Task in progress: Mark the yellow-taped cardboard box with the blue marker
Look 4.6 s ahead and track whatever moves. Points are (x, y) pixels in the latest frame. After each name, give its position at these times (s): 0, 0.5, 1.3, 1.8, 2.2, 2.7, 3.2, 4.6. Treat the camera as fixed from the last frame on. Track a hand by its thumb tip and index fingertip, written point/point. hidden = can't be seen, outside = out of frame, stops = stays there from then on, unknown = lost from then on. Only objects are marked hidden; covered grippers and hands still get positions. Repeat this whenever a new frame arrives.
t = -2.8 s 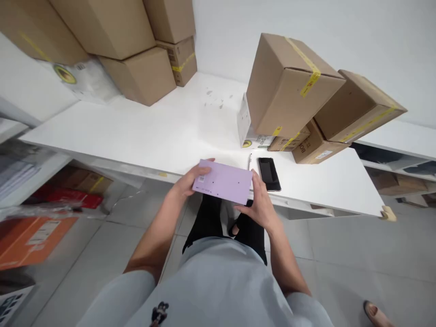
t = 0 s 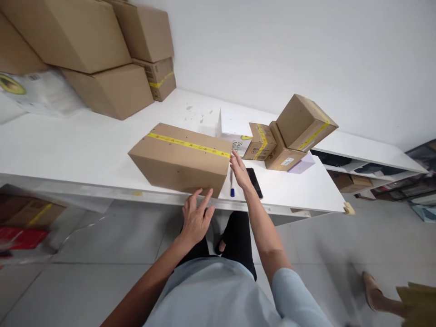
long yellow-taped cardboard box: (183, 160) (185, 158) (197, 161) (211, 161) (211, 159) (213, 157) (213, 159) (210, 170)
white marker with blue cap: (232, 181) (232, 181) (242, 186) (267, 176) (266, 157) (260, 156) (270, 174) (268, 181)
left hand: (210, 205)/(212, 191) (144, 154)/(132, 141) (167, 158)/(159, 150) (183, 160)/(176, 154) (166, 149)/(160, 145) (176, 159)/(172, 153) (178, 155)/(174, 150) (181, 200)/(165, 183)
right hand: (233, 156)/(231, 150) (240, 179)/(241, 171) (242, 187)/(244, 177) (262, 181)/(264, 176) (258, 159)/(257, 160) (247, 164)/(253, 157) (265, 178)/(264, 175) (237, 195)/(242, 181)

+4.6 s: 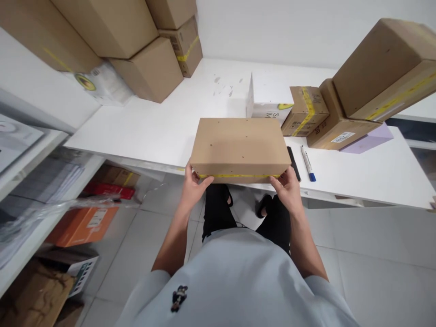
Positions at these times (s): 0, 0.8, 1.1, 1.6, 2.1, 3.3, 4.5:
long yellow-taped cardboard box: (240, 150) (242, 150) (242, 150) (238, 147) (247, 149) (249, 145) (246, 142)
white marker with blue cap: (308, 163) (308, 163) (308, 163) (308, 163) (308, 163) (306, 160) (300, 132)
left hand: (213, 178)/(199, 162) (213, 175)/(203, 156) (216, 173)/(211, 162) (195, 178)/(200, 183) (194, 172)/(192, 166) (229, 164)/(222, 151) (251, 160)/(250, 157)
right hand: (269, 177)/(275, 162) (271, 179)/(275, 158) (270, 176)/(271, 160) (277, 181)/(276, 178) (281, 178)/(295, 170) (306, 162)/(313, 155) (271, 128)/(273, 131)

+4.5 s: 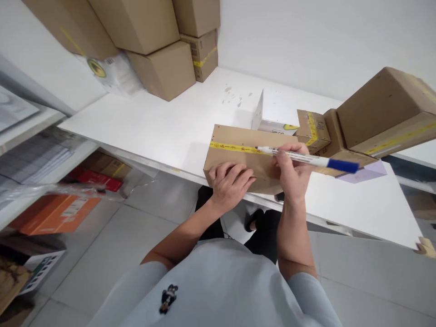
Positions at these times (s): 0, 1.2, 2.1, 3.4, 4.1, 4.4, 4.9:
long yellow-taped cardboard box: (251, 157) (249, 156) (254, 158) (254, 158) (253, 151) (246, 160) (245, 165)
white marker with blue cap: (307, 158) (301, 157) (347, 185) (302, 190) (302, 190) (302, 190) hidden
left hand: (253, 176)/(252, 173) (254, 177)/(252, 172) (255, 176)/(252, 172) (249, 178)/(254, 171) (209, 164)/(203, 153) (210, 175)/(203, 165) (196, 163)/(189, 148)
right hand: (279, 149)/(280, 152) (270, 153)/(267, 162) (333, 163)/(335, 156) (318, 176)/(314, 169) (287, 179)/(301, 156) (271, 193)/(290, 173) unknown

